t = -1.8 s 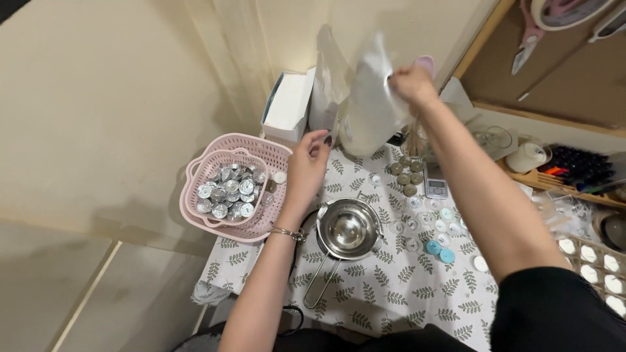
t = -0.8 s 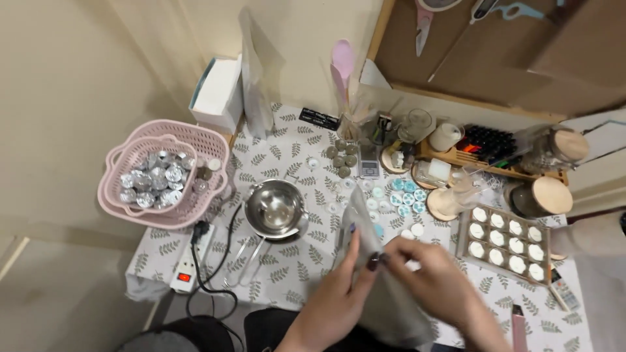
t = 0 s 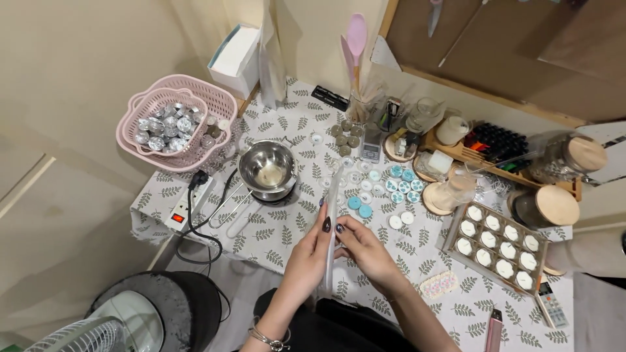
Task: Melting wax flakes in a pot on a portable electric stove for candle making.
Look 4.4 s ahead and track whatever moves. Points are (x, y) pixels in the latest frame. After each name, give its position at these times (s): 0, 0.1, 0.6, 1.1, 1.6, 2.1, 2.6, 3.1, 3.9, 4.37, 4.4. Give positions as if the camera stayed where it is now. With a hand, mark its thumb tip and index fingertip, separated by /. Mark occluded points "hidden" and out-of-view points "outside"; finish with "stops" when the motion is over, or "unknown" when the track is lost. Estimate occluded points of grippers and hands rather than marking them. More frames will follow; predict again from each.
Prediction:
left hand: (328, 228)/(325, 205) (328, 226)/(325, 203) (339, 223)/(332, 198) (336, 218)/(332, 194) (330, 221)/(325, 195) (331, 223)/(325, 192) (332, 218)/(328, 194) (333, 214)/(319, 196) (325, 215)/(317, 216) (339, 212)/(341, 224) (339, 213)/(342, 225)
right hand: (340, 230)/(327, 232) (340, 229)/(328, 231) (350, 215)/(335, 212) (348, 213)/(334, 210) (342, 217)/(331, 215) (342, 208)/(329, 205) (342, 213)/(329, 214) (332, 228)/(326, 232) (330, 220)/(322, 229) (348, 218)/(333, 214) (349, 218)/(334, 214)

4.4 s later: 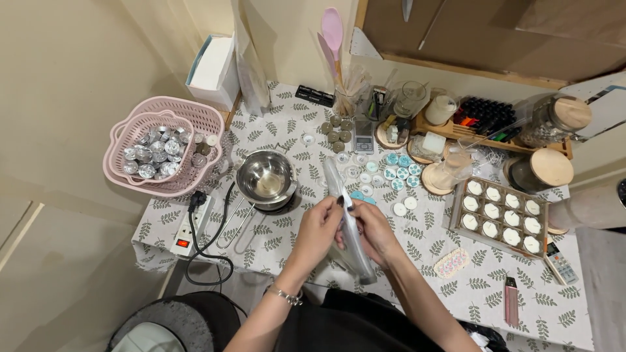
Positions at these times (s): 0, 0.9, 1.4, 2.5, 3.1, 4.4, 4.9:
translucent pouch of wax flakes: (348, 223) (334, 221) (334, 215) (335, 125) (155, 111) (230, 135) (238, 141)
pink silicone spoon with wooden handle: (336, 59) (336, 59) (336, 59) (336, 59) (336, 59) (324, 32) (279, 152)
left hand: (342, 207)/(346, 218) (318, 219)/(304, 220) (299, 221)/(290, 215) (228, 145)/(267, 137) (98, 128)/(139, 119) (139, 135)/(175, 133) (142, 140)/(177, 138)
right hand: (351, 210)/(336, 208) (348, 213)/(351, 195) (378, 197)/(367, 192) (411, 70)/(383, 39) (354, 52)/(351, 53) (292, 71)/(291, 56) (325, 97)/(309, 90)

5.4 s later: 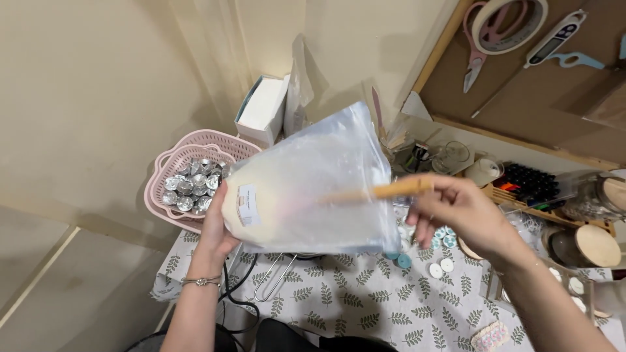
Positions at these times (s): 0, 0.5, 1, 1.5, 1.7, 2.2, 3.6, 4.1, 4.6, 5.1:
translucent pouch of wax flakes: (311, 191) (315, 200) (311, 201) (309, 194) (308, 194) (280, 206) (234, 223) (232, 230) (216, 233) (213, 233)
pink silicone spoon with wooden handle: (357, 195) (365, 193) (353, 204) (333, 201) (324, 202) (335, 208) (355, 216) (362, 224) (384, 230) (360, 241)
left hand: (223, 182)/(250, 181) (228, 182)/(255, 180) (231, 179)/(252, 177) (225, 185)/(243, 178) (221, 190)/(236, 179) (195, 209)/(204, 195) (149, 235)/(171, 222) (151, 237)/(169, 228) (134, 245)/(158, 236) (128, 255)/(152, 239)
right hand: (413, 211)/(393, 197) (409, 185)/(394, 185) (391, 199)/(374, 196) (369, 193)/(350, 193) (372, 195)/(357, 193) (395, 204)/(376, 203) (414, 210)/(396, 212) (421, 223)/(403, 221) (443, 232)/(426, 231) (388, 255)/(378, 248)

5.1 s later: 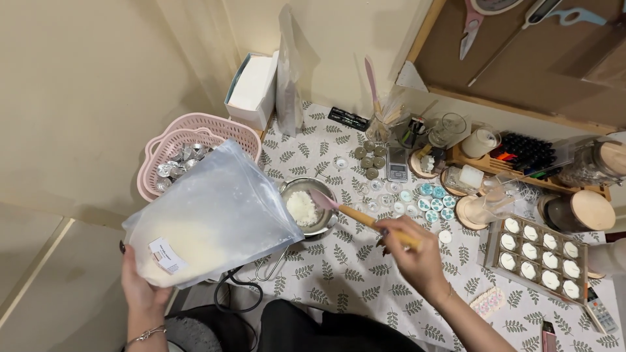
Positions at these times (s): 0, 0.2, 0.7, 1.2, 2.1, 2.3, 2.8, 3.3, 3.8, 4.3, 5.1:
translucent pouch of wax flakes: (213, 220) (212, 220) (233, 208) (278, 203) (291, 202) (359, 226) (395, 235) (373, 229) (397, 242) (446, 253) (398, 205)
pink silicone spoon with wooden handle: (362, 218) (366, 224) (392, 194) (318, 186) (325, 197) (405, 214) (406, 229) (401, 221) (419, 228) (490, 224) (425, 227)
left hand: (128, 247)/(151, 229) (126, 248)/(150, 229) (149, 235)/(170, 218) (192, 203)/(217, 196) (215, 194)/(228, 183) (271, 212)/(247, 159) (409, 250)/(379, 182) (345, 222)/(349, 198) (354, 253)/(364, 222) (359, 172)/(407, 196) (385, 185)/(397, 176)
right hand: (391, 230)/(380, 224) (389, 243)/(379, 236) (468, 199)/(448, 196) (369, 196)/(355, 183) (332, 203)/(323, 189) (419, 226)/(407, 213) (400, 233)/(395, 231) (406, 224)/(400, 219) (428, 234)/(419, 223) (508, 260)/(498, 228) (447, 237)/(416, 212)

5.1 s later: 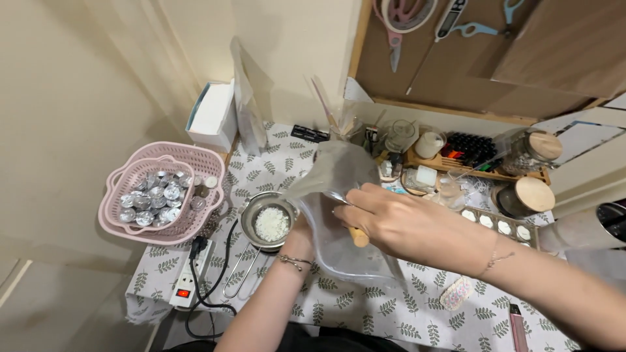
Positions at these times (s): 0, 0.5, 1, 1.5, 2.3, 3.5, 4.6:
translucent pouch of wax flakes: (340, 210) (333, 177) (305, 153) (291, 187) (279, 209) (242, 226) (214, 246)
pink silicone spoon with wooden handle: (352, 225) (362, 169) (340, 131) (319, 171) (300, 198) (283, 205) (305, 205)
left hand: (334, 194)/(346, 185) (285, 145)/(325, 138) (196, 164)/(236, 145) (198, 199)/(219, 193) (184, 207)/(203, 204) (151, 237)/(172, 231) (124, 264)/(146, 258)
right hand: (372, 231)/(343, 212) (371, 183)/(369, 166) (382, 144)/(377, 134) (360, 171)/(354, 157) (335, 212)/(316, 183) (313, 198)/(308, 189) (342, 201)/(337, 191)

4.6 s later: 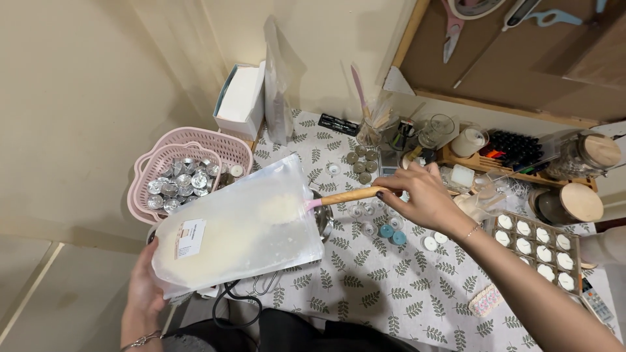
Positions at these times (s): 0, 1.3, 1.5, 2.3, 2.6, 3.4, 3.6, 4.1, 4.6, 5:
translucent pouch of wax flakes: (240, 230) (209, 245) (219, 247) (273, 210) (292, 209) (271, 217) (262, 220) (246, 226) stops
pink silicone spoon with wooden handle: (340, 198) (362, 205) (365, 205) (319, 197) (314, 207) (328, 205) (336, 202) (345, 198) (342, 199) (320, 202)
left hand: (154, 243)/(174, 237) (120, 277)/(139, 267) (130, 276)/(151, 264) (186, 229)/(202, 219) (206, 216)/(225, 209) (186, 227)/(206, 219) (178, 233)/(197, 224) (162, 244)/(182, 233) (157, 247)/(176, 236) (157, 245)/(176, 235)
right hand: (382, 196)/(375, 185) (389, 208)/(388, 197) (385, 214)/(381, 203) (355, 201)/(355, 188) (342, 208)/(335, 196) (364, 199)/(363, 193) (368, 198)/(366, 193) (382, 196)/(380, 189) (380, 198)/(378, 190) (354, 198)/(351, 190)

